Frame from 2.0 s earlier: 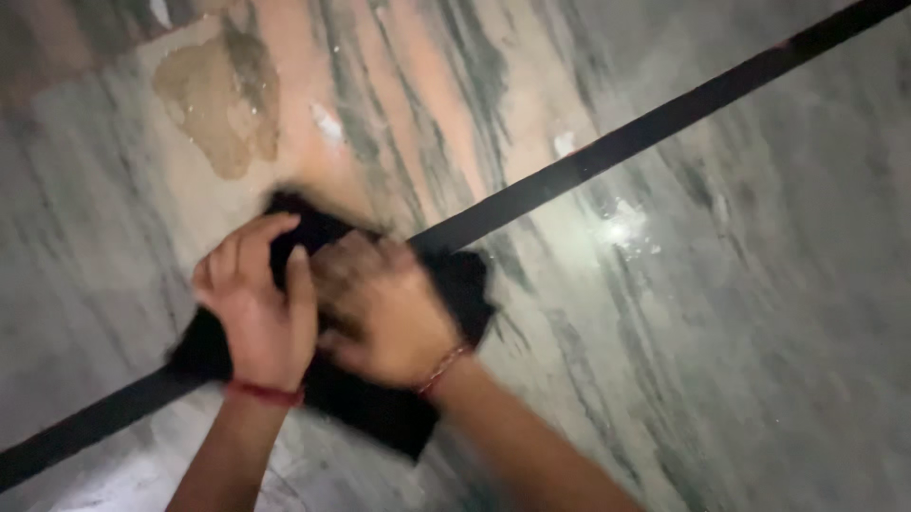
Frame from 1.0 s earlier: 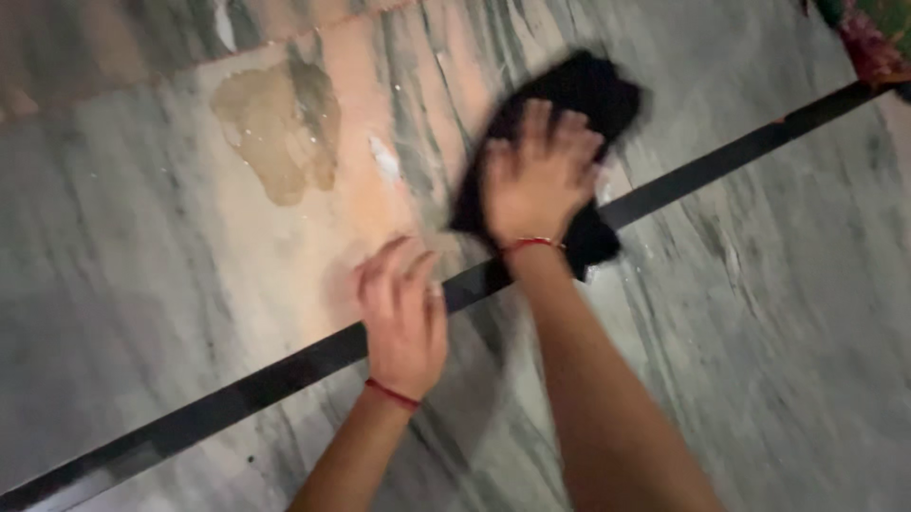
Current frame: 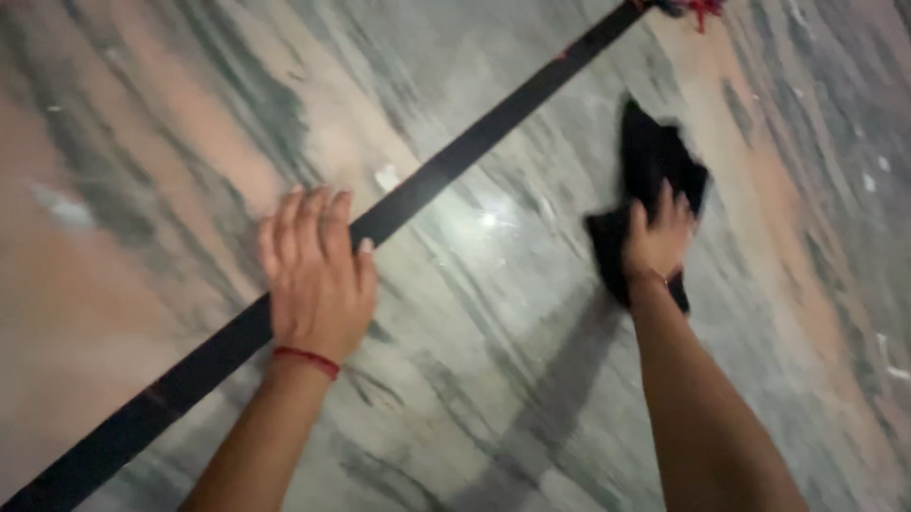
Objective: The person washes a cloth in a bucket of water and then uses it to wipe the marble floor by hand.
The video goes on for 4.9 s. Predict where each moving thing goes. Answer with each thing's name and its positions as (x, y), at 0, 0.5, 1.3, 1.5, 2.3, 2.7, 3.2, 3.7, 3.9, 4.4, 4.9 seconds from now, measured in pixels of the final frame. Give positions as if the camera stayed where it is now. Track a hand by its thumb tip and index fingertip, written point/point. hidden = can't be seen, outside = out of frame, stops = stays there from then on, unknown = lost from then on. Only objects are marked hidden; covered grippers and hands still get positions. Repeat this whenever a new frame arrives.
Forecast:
black cloth: (648, 202) (451, 395) (746, 341) (657, 389) (771, 295) (650, 285) (664, 97) (816, 287) (755, 221) (782, 106) (808, 313)
left hand: (367, 241)/(341, 187) (353, 235)/(327, 195) (555, 274)/(564, 228) (554, 271)/(564, 220) (556, 279)/(568, 224) (560, 277)/(560, 215) (667, 187)/(664, 134) (705, 170)/(705, 130) (700, 171)/(701, 129) (692, 160)/(690, 124) (692, 162)/(691, 126)
right hand: (633, 204)/(668, 179) (379, 438)/(426, 357) (720, 329)/(757, 323) (611, 380)/(664, 359) (753, 290)/(787, 277) (594, 301)/(632, 256) (645, 120)/(667, 76) (797, 273)/(830, 275) (715, 221)/(750, 196) (765, 112)/(786, 84) (793, 290)/(811, 312)

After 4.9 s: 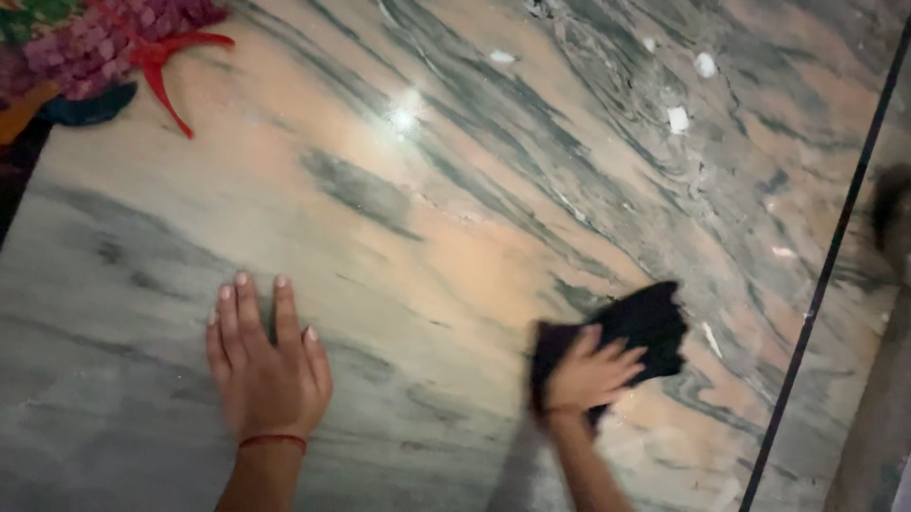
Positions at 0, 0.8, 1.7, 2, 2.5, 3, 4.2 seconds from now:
black cloth: (609, 346) (696, 377) (629, 345) (750, 484) (703, 398) (784, 334) (732, 388)
left hand: (311, 331)/(283, 280) (302, 328)/(272, 280) (602, 413)/(618, 375) (659, 403)/(676, 369) (652, 396)/(661, 357) (654, 400)/(665, 362) (666, 402)/(674, 364)
right hand: (587, 325)/(621, 332) (671, 371)/(704, 365) (604, 372)/(639, 340) (735, 471)/(765, 475) (663, 398)/(688, 377) (782, 314)/(803, 303) (707, 391)/(747, 374)

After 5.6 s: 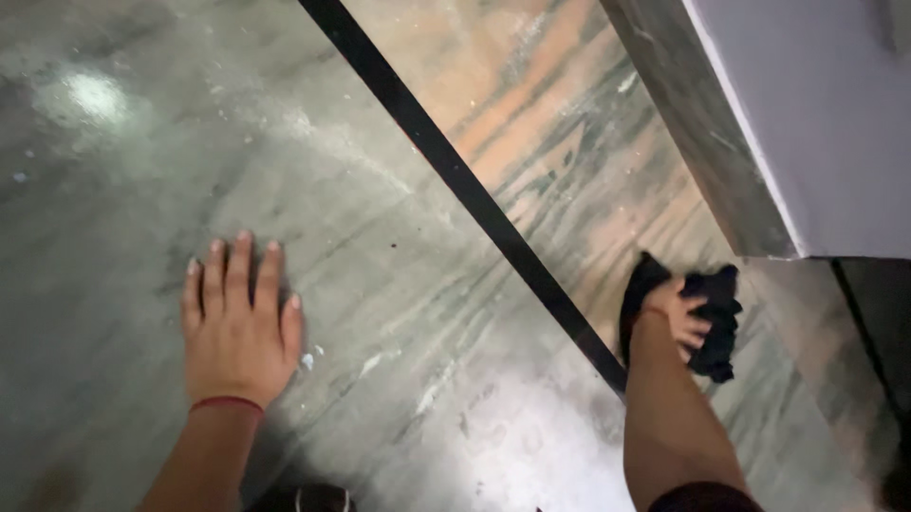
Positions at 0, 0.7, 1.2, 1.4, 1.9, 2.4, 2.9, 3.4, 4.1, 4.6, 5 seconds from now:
black cloth: (683, 319) (486, 169) (715, 331) (684, 376) (599, 358) (395, 254) (283, 461) (401, 185) outside (176, 351) (480, 290)
left hand: (296, 303)/(275, 249) (304, 311)/(279, 256) (298, 310)/(283, 264) (318, 304)/(301, 270) (636, 363)/(641, 328) (410, 216)/(402, 164) (310, 418)/(266, 375) (442, 197)/(447, 135) outside (193, 316)/(121, 280) (498, 276)/(487, 231)
right hand: (684, 276)/(707, 297) (462, 195)/(476, 142) (695, 326)/(721, 313) (655, 353)/(688, 348) (541, 370)/(584, 346) (346, 326)/(371, 259) outside/(288, 473) (339, 222)/(391, 182) outside (267, 394)/(210, 363) (469, 345)/(477, 297)

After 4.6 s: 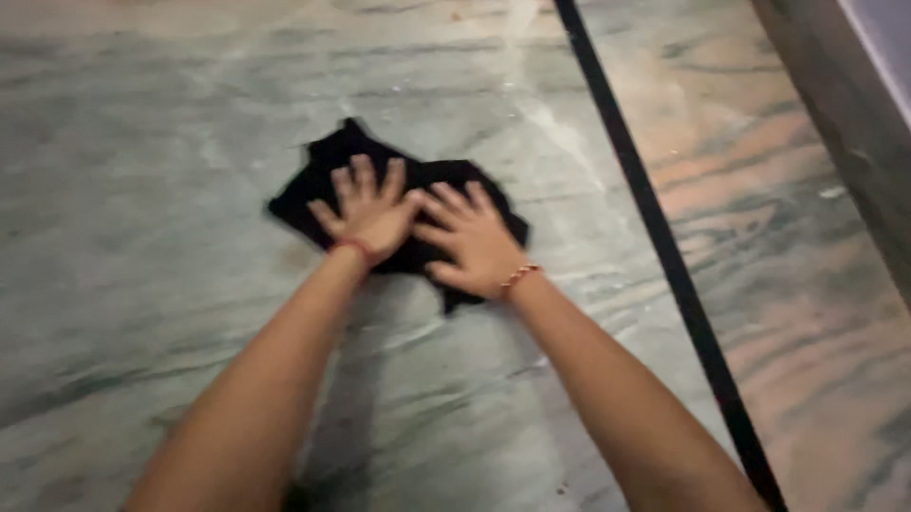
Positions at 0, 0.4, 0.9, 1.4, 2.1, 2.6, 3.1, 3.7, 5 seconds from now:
black cloth: (399, 213) (630, 291) (338, 346) (356, 333) (266, 327) outside (319, 235) outside (550, 115)
left hand: (419, 199)/(392, 164) (654, 282)/(654, 245) (338, 343)/(327, 286) (388, 336)/(401, 286) (295, 327)/(297, 278) outside (361, 255)/(377, 203) outside (83, 327)/(32, 286)
right hand: (433, 273)/(415, 227) (599, 338)/(625, 296) (328, 445)/(325, 383) (318, 431)/(340, 356) (219, 439)/(236, 349) outside (232, 286)/(263, 232) outside (499, 87)/(544, 77)

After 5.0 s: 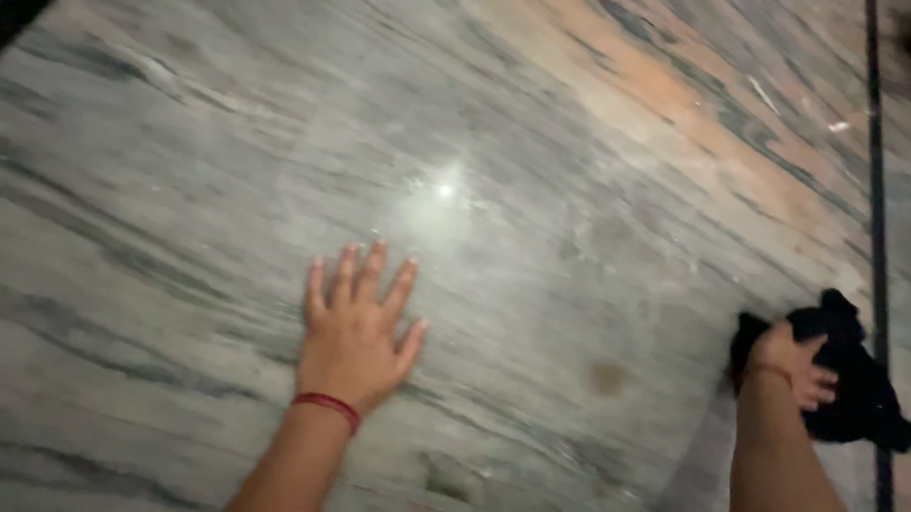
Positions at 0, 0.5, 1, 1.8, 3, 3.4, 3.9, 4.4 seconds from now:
black cloth: (817, 373) (481, 51) (225, 157) (539, 329) (506, 387) (349, 339) (595, 435) (311, 274)
left hand: (422, 321)/(411, 258) (424, 321)/(409, 256) (420, 325)/(405, 268) (412, 320)/(397, 269) (354, 342)/(346, 289) outside outside outside
right hand: (786, 316)/(827, 336) (409, 72)/(429, 18) (329, 219)/(262, 198) (470, 358)/(493, 292) (425, 389)/(480, 338) (308, 385)/(330, 307) (564, 440)/(619, 414) (237, 255)/(278, 205)

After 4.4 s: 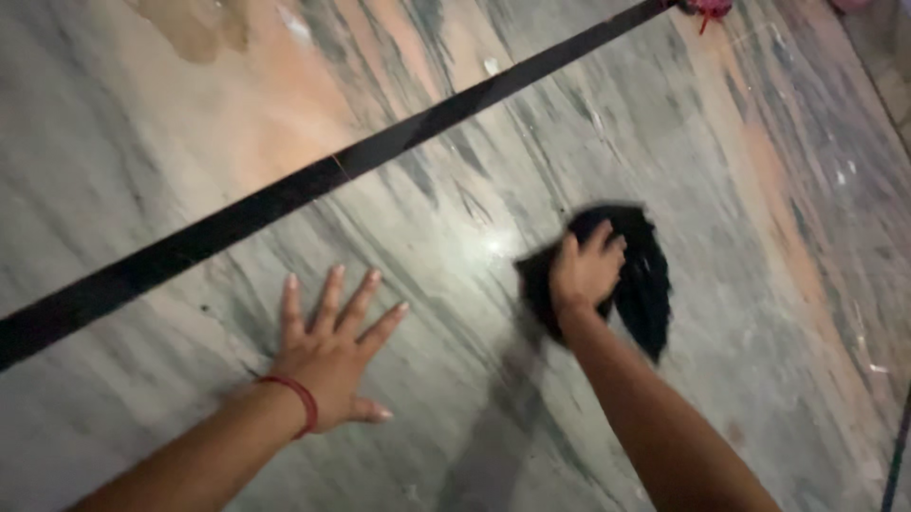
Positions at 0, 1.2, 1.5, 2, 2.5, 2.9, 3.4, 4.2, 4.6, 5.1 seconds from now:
black cloth: (604, 270) (398, 199) (117, 124) outside outside outside outside (25, 221) (299, 353) (178, 240)
left hand: (388, 419)/(401, 304) (428, 198)/(431, 144) (153, 99)/(117, 27) outside outside (22, 445)/outside outside (74, 312)/(47, 242) (252, 413)/(290, 361) (201, 295)/(212, 233)
right hand: (565, 235)/(606, 221) (356, 268)/(407, 216) (83, 219)/(117, 133) outside outside (136, 279)/(26, 290) (91, 485)/outside (165, 225)/(57, 199) (377, 395)/(322, 351) (332, 216)/(258, 187)

